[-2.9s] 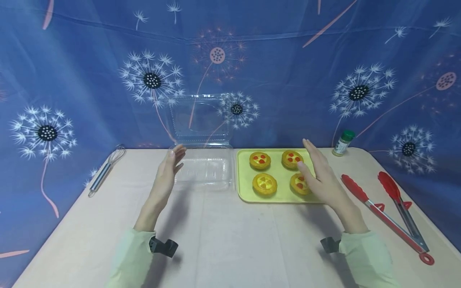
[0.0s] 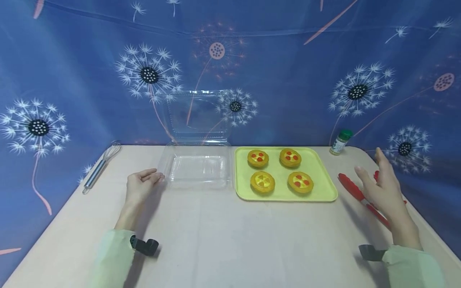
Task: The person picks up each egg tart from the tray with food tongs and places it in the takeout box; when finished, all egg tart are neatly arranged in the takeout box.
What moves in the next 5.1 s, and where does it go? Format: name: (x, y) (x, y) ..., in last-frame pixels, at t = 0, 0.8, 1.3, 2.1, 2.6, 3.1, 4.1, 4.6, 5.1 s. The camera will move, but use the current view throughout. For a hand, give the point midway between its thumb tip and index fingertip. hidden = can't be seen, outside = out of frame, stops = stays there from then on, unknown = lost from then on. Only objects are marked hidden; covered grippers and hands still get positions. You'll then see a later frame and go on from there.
red and steel food tongs: (375, 210) (375, 210) (386, 211) (379, 204) (359, 171) (336, 165) (315, 164) stops
right hand: (376, 157) (401, 196) (393, 214) (388, 213) (377, 178) (346, 178) (330, 177) (325, 176) (330, 174)

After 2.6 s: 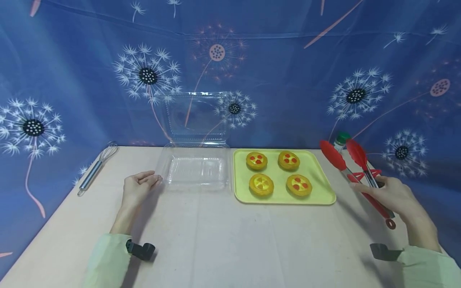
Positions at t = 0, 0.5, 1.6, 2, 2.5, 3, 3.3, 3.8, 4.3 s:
red and steel food tongs: (362, 178) (339, 172) (318, 170) (318, 169) (318, 168) (313, 163) (301, 164) (281, 163) (254, 165)
egg tart with red topping: (288, 161) (288, 161) (288, 161) (288, 161) (288, 159) (279, 150) (267, 149) (246, 151) (223, 155)
right hand: (375, 182) (345, 181) (328, 180) (324, 179) (329, 177) (318, 165) (307, 164) (286, 166) (261, 169)

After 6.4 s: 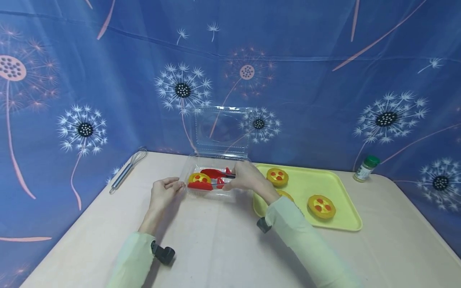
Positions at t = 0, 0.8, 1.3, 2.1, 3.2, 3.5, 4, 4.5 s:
red and steel food tongs: (227, 180) (231, 178) (243, 175) (292, 179) (352, 202) (361, 210) (363, 216) (363, 218)
right hand: (234, 188) (240, 185) (248, 177) (299, 181) (362, 205) (371, 214) (374, 222) (375, 224)

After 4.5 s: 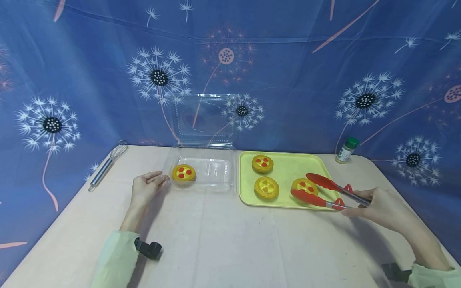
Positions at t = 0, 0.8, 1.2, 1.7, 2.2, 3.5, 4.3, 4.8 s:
red and steel food tongs: (343, 200) (341, 199) (337, 191) (314, 177) (283, 168) (233, 165) (226, 164) (226, 164)
egg tart with red topping: (304, 190) (304, 188) (300, 176) (277, 163) (249, 155) (206, 161) (200, 161) (200, 162)
right hand: (353, 204) (351, 203) (346, 194) (322, 181) (291, 171) (241, 172) (230, 173) (229, 174)

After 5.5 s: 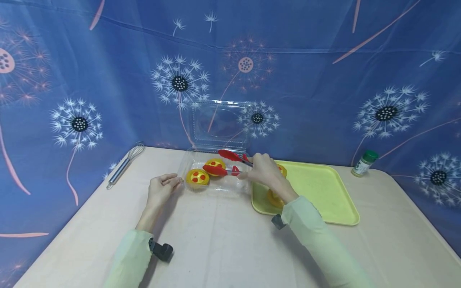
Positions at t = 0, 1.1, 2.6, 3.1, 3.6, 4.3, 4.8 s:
red and steel food tongs: (242, 169) (274, 167) (304, 180) (302, 180) (301, 179) (284, 171) (268, 170)
egg tart with red topping: (282, 170) (282, 170) (282, 170) (282, 170) (272, 169) (252, 159) (237, 164)
right hand: (248, 178) (280, 169) (311, 187) (309, 185) (309, 184) (291, 175) (275, 174)

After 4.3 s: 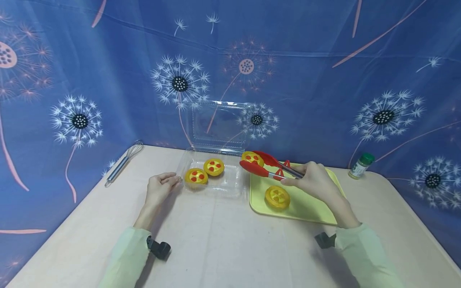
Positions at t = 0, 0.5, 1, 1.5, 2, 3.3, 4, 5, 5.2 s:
red and steel food tongs: (283, 172) (267, 172) (258, 172) (256, 173) (250, 172) (249, 168) (252, 169) (277, 172) (288, 177)
egg tart with red topping: (252, 160) (237, 164) (230, 169) (229, 173) (224, 171) (226, 167) stops
right hand: (290, 176) (274, 175) (267, 180) (260, 182) (254, 181) (254, 175) (256, 178) (285, 175) (295, 180)

